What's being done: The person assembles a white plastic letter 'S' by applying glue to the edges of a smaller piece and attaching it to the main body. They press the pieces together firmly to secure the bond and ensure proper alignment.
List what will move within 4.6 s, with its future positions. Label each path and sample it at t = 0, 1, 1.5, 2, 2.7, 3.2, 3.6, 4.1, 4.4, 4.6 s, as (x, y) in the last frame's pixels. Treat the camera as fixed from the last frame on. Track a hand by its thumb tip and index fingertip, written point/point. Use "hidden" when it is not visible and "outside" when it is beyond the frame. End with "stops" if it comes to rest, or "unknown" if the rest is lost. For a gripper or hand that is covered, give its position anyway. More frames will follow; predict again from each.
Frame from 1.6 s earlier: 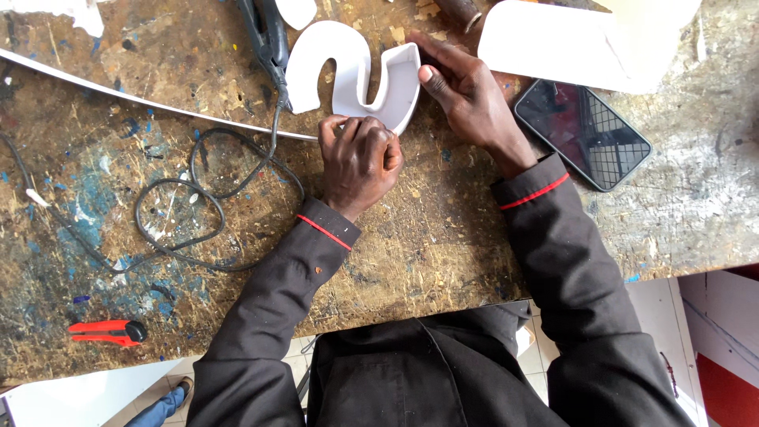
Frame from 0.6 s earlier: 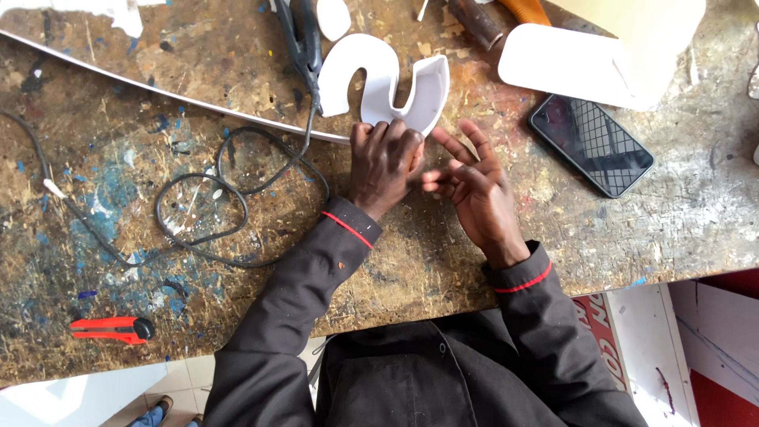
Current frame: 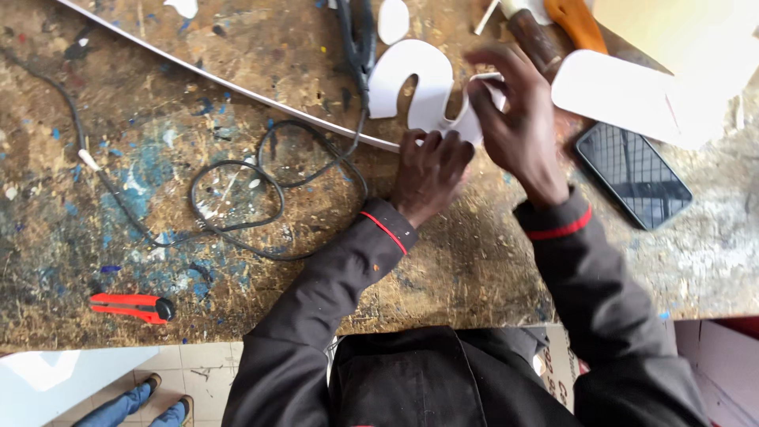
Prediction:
white plastic letter S: (431, 95) (438, 104) (440, 96) (440, 97) (446, 92) (450, 85) (456, 84) (457, 83) (459, 85) (461, 91)
long white plastic strip: (231, 87) (257, 80) (277, 76) (282, 74) (285, 80) (281, 78) (248, 75) (217, 64) (220, 73) (209, 76)
white glue bottle: (393, 20) (558, 46) (499, 95) (496, 105) (507, 89) (529, 79) (538, 29) outside stops
left hand: (463, 155)/(463, 152) (467, 153)/(465, 156) (470, 150)/(467, 144) (461, 154)/(460, 148) (462, 153)/(460, 150) (465, 144)/(465, 138) (459, 157)/(464, 127) (460, 154)/(465, 130) (438, 166)/(459, 141) (429, 170)/(453, 146)
right hand: (474, 82)/(462, 60) (538, 53)/(534, 46) (485, 103)/(478, 82) (491, 100)/(478, 89) (489, 86)/(485, 74) (507, 83)/(504, 73) (515, 35)/outside (480, 12)/outside (496, 142)/(488, 135) (496, 145)/(489, 144)

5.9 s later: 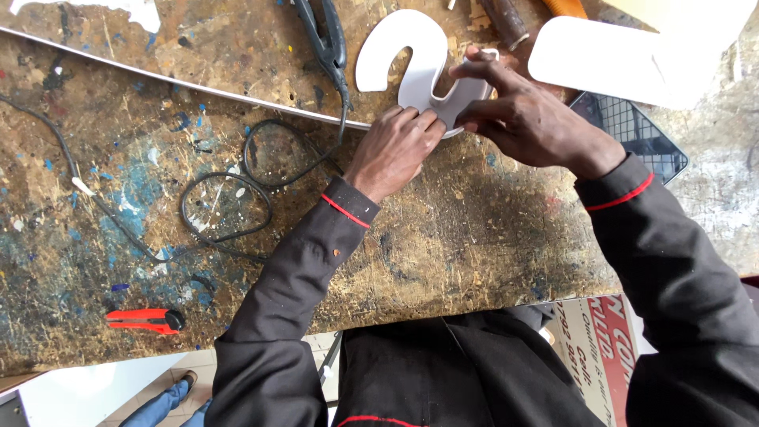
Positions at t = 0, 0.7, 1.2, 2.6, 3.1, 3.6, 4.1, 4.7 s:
long white plastic strip: (190, 85) (193, 85) (205, 86) (197, 92) (193, 91) (179, 92) (165, 88) (193, 95)
brown spray bottle: (504, 18) (504, 18) (504, 18) (504, 18) (504, 18) (504, 18) outside (512, 85)
left hand: (424, 137)/(438, 128) (425, 141)/(439, 125) (442, 136)/(442, 132) (455, 140)/(452, 117) (449, 129)/(448, 128) (450, 140)/(443, 136) (459, 137)/(453, 115) (458, 144)/(454, 130)
right hand: (468, 127)/(458, 125) (465, 123)/(462, 124) (465, 123)/(462, 125) (464, 118)/(470, 42) (488, 121)/(516, 67) (518, 131)/(515, 98) outside (503, 76)/(501, 106)

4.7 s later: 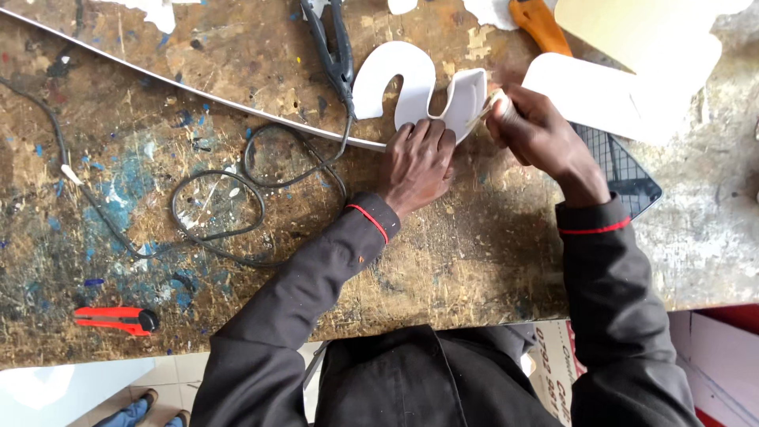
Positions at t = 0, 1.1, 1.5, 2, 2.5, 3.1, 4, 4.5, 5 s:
white plastic letter S: (415, 95) (413, 96) (414, 95) (414, 93) (410, 101) (402, 121) (404, 124) (406, 118) (401, 126)
long white plastic strip: (199, 93) (183, 90) (176, 87) (181, 88) (180, 91) (172, 96) (177, 99) (161, 124) (145, 129)
brown spray bottle: (502, 109) (502, 107) (492, 90) (492, 78) stops
left hand: (449, 161)/(446, 147) (449, 158)/(444, 149) (451, 156)/(448, 138) (438, 153)/(442, 144) (426, 157)/(448, 143) (407, 162)/(415, 152) (420, 160)/(423, 157) (423, 154)/(427, 152) (400, 163)/(372, 126)
right hand: (494, 97)/(491, 126) (504, 72)/(494, 125) (511, 44)/outside (459, 126)/(469, 83) (457, 128)/(463, 83) (458, 125)/(442, 83) (458, 113)/(445, 101) (457, 113)/(452, 66) (470, 116)/(450, 67)

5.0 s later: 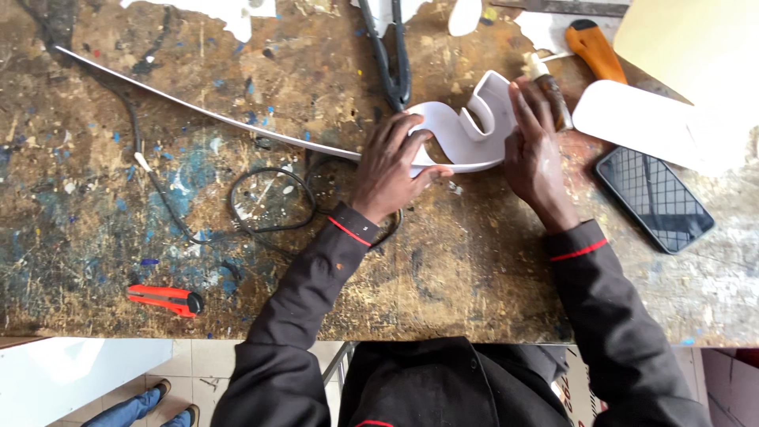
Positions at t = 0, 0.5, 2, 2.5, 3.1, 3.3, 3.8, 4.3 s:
long white plastic strip: (231, 122) (214, 116) (220, 146) (229, 152) (250, 104) (240, 101) (262, 87) (263, 93)
black corded hair straightener: (391, 59) (388, 46) (457, 243) stops
left hand: (454, 173)/(430, 136) (411, 151)/(401, 106) (417, 212)/(431, 170) (421, 202)/(448, 160) (427, 159)/(454, 155) (424, 158)/(453, 153) (426, 150)/(447, 147) (446, 165)/(470, 148)
right hand: (525, 133)/(512, 85) (464, 145)/(455, 113) (481, 130)/(460, 91) (475, 137)/(467, 90) (503, 138)/(476, 100) (497, 137)/(479, 102) (516, 155)/(476, 112) (526, 147)/(480, 125)

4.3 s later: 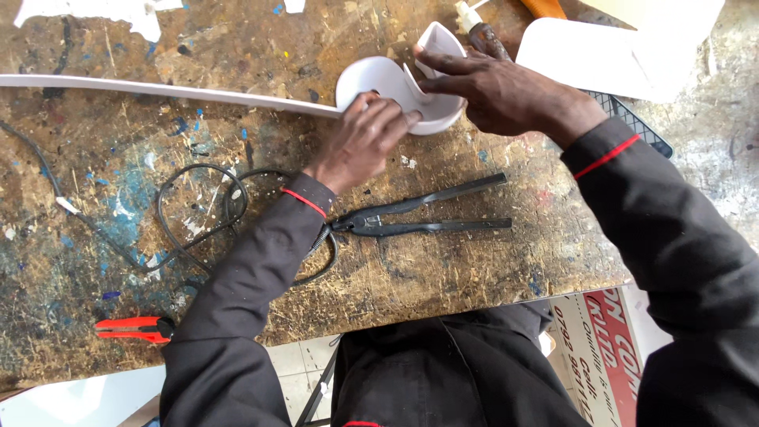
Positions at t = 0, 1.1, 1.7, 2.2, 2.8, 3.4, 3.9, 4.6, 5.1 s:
white plastic letter S: (398, 90) (407, 96) (403, 97) (412, 99) (408, 98) (411, 103) (410, 111) (409, 104) (409, 99)
long white plastic strip: (176, 91) (176, 92) (169, 79) (159, 72) (150, 64) (191, 67) (216, 73) (254, 78) (262, 74)
white glue bottle: (294, 5) (294, 5) (294, 5) (294, 5) outside outside (464, 47) (458, 75) (457, 72)
left hand: (395, 135)/(415, 113) (429, 138)/(435, 135) (430, 140)/(432, 135) (430, 142)/(432, 134) (430, 144)/(432, 135) (430, 136)/(425, 140) (435, 146)/(431, 142) (438, 145)/(434, 130) (435, 139)/(432, 130)
right hand: (471, 103)/(419, 86) (483, 110)/(429, 98) (483, 112)/(427, 88) (441, 39)/outside outside outside (448, 71)/(447, 44) (456, 83)/(443, 75) (451, 78)/(440, 73)

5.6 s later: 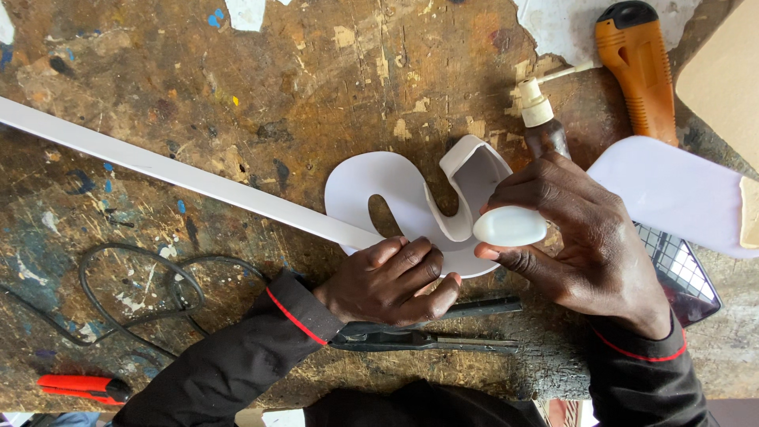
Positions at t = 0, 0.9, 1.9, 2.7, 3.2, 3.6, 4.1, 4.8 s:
white plastic letter S: (415, 211) (418, 223) (416, 215) (418, 241) (417, 235) (415, 223) stops
long white plastic strip: (190, 177) (127, 175) (47, 176) (54, 251) (56, 244) (52, 221) (37, 233) (34, 235)
white glue bottle: (510, 225) (501, 247) (411, 112) stops
left hand: (456, 286)/(453, 280) (451, 274)/(437, 283) (437, 269)/(446, 272) (439, 273)/(431, 287) (438, 270)/(435, 284) (442, 258)/(436, 272) (445, 270)/(433, 283) (442, 264)/(432, 284)
right hand: (485, 248)/(483, 231) (469, 284)/(471, 242) (458, 189)/(479, 105) (486, 294)/(474, 271) (485, 266)/(484, 225) (487, 276)/(446, 232) (473, 313)/(443, 245) (476, 272)/(462, 255)

